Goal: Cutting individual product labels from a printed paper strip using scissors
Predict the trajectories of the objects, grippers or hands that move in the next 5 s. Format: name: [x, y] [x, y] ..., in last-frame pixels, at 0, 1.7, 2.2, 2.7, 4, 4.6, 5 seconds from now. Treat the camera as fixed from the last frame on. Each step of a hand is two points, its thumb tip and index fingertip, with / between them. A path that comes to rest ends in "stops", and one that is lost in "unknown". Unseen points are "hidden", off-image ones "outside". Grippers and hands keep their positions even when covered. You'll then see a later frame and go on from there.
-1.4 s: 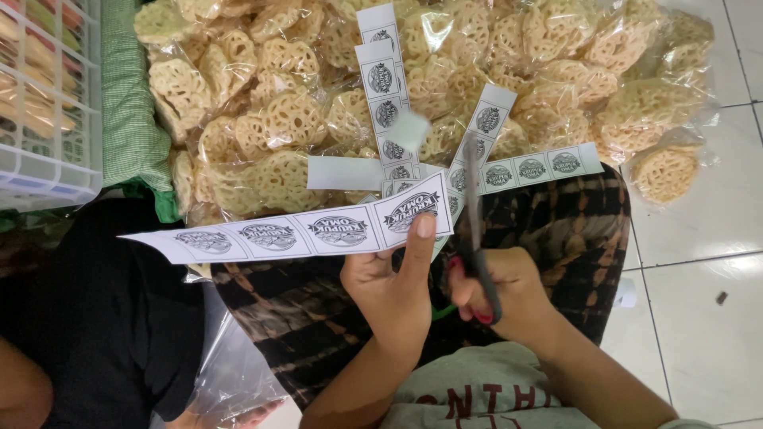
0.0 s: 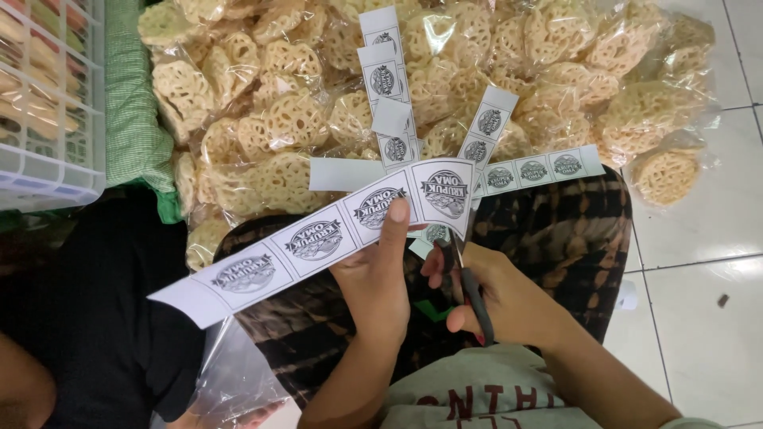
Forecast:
scissors with black and red handles: [463, 272] hidden hidden hidden [491, 289] stops
white paper strip of printed labels: [328, 238] [166, 332] [180, 357] [347, 225] [387, 288] stops
left hand: [401, 210]/[395, 203] [172, 260]/[159, 222] [140, 314]/[134, 278] [397, 222]/[393, 202] [452, 264]/[445, 250] [451, 269]/[430, 245] [453, 266]/[438, 239]

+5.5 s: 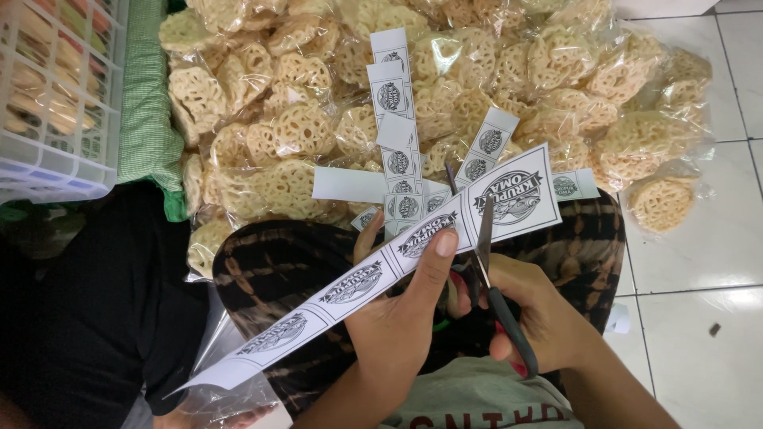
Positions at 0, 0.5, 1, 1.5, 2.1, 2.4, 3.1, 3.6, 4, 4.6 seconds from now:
white paper strip of printed labels: [381, 265] [382, 265] [380, 267] [380, 267] [376, 267] [374, 268] [370, 266] [368, 263] [367, 262] [363, 259]
left hand: [445, 249]/[410, 207] [445, 250]/[408, 208] [445, 250]/[417, 210] [444, 252]/[402, 213] [443, 253]/[403, 212] [441, 248]/[419, 217] [442, 247]/[427, 218] [442, 243]/[431, 219] stops
right hand: [497, 354]/[466, 312] [498, 358]/[465, 312] [497, 354]/[468, 315] [495, 352]/[473, 317] [486, 350]/[482, 321] [483, 350]/[481, 323] [471, 347]/[482, 323] [466, 342]/[483, 323] stops

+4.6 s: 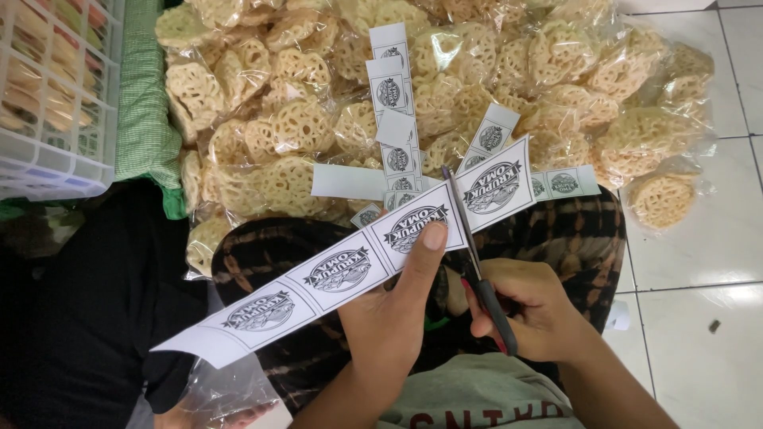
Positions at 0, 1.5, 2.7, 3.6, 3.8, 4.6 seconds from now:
scissors with black and red handles: [472, 265] [584, 212] [474, 266] stops
white paper strip of printed labels: [361, 257] [389, 255] [408, 222] stops
left hand: [438, 238]/[433, 218] [481, 249]/[486, 245] [440, 231]/[430, 217] [441, 231]/[432, 221] [439, 232]/[430, 217] [440, 231]/[431, 213]
right hand: [463, 335]/[478, 318] [512, 263]/[521, 267] [479, 344]/[460, 313] [481, 340]/[463, 315] [480, 340]/[462, 317] [474, 337]/[470, 322]

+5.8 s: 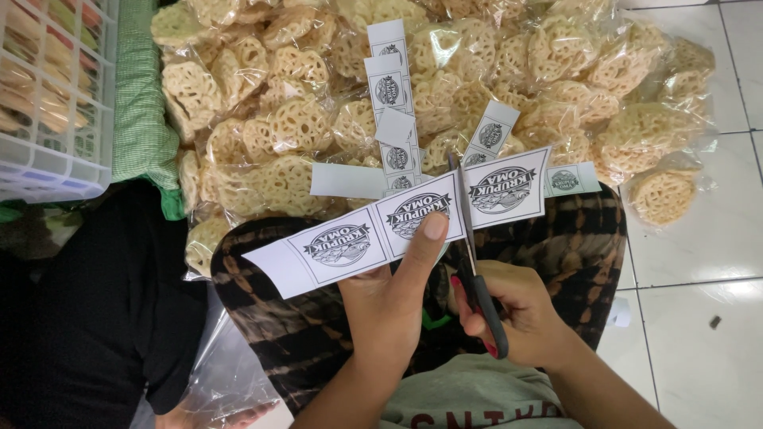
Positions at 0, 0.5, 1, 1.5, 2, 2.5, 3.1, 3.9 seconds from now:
scissors with black and red handles: [469, 260] [468, 258] [468, 257] [466, 256] [440, 232] [449, 225] [541, 177] [464, 265]
white paper strip of printed labels: [403, 222] [402, 223] [401, 220] [360, 232] [363, 198] [369, 204] [427, 205] [442, 213]
left hand: [437, 231]/[420, 201] [437, 231]/[420, 203] [436, 230]/[420, 205] [433, 225]/[419, 206] [416, 181]/[408, 194] [407, 196]/[408, 217] [436, 204]/[422, 208] [429, 232]/[421, 233]
right hand: [462, 327]/[467, 321] [456, 325]/[468, 322] [454, 325]/[467, 319] [455, 319]/[468, 316] [435, 266]/[453, 294] [438, 246]/[448, 268] [489, 211]/[493, 214] [474, 341]/[458, 304]

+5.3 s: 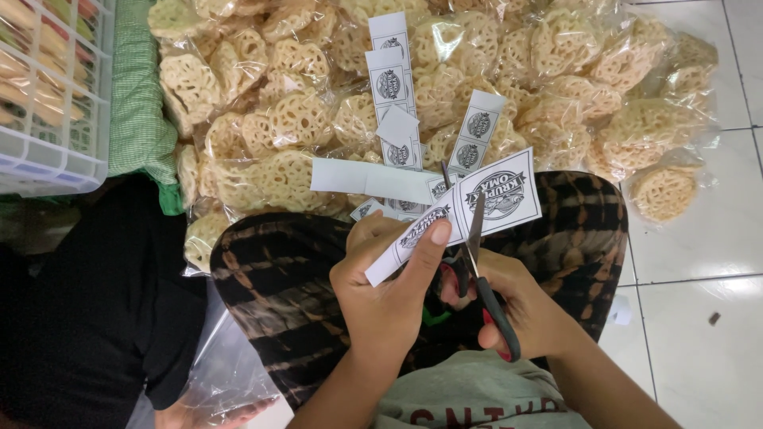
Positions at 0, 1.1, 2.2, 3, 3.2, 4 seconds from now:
scissors with black and red handles: [470, 262] [469, 261] [464, 258] [462, 256] [462, 255] [455, 241]
white paper strip of printed labels: [453, 214] [449, 215] [444, 213] [440, 208] [437, 208] [399, 207]
left hand: [444, 237]/[439, 244] [441, 235]/[438, 234] [436, 232]/[434, 236] [430, 229]/[427, 222] [429, 229]/[428, 221] [434, 204]/[423, 201]
right hand: [487, 341]/[457, 305] [475, 330]/[465, 312] [461, 321]/[473, 316] [459, 319]/[470, 312] [457, 319]/[471, 312] [450, 285]/[470, 308]

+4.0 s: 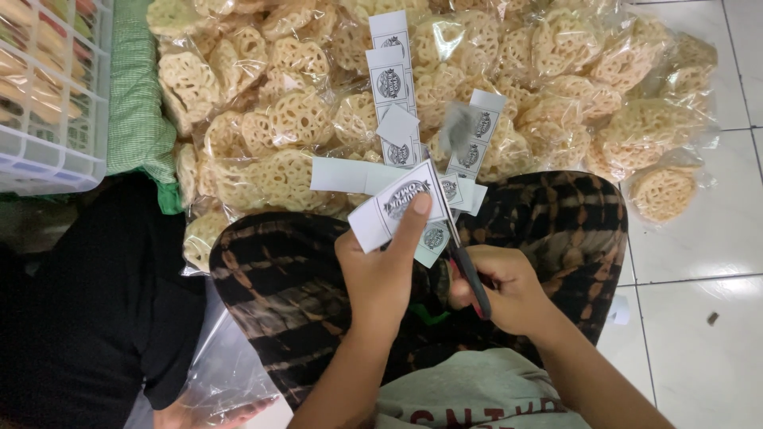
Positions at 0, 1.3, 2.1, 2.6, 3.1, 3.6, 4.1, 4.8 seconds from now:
scissors with black and red handles: [454, 241] [506, 217] [454, 258] stops
white paper strip of printed labels: [398, 206] [415, 198] [422, 216] stops
left hand: [433, 204]/[422, 201] [428, 207]/[423, 212] [431, 231]/[429, 226] [436, 228]/[438, 238] [438, 226]/[433, 228] [445, 222]/[432, 227] stops
right hand: [448, 284]/[469, 307] [489, 261]/[470, 242] [462, 318]/[446, 292] [465, 320]/[444, 291] [466, 319]/[453, 300] [460, 312]/[460, 310] [455, 311]/[460, 312] [454, 308]/[460, 314]

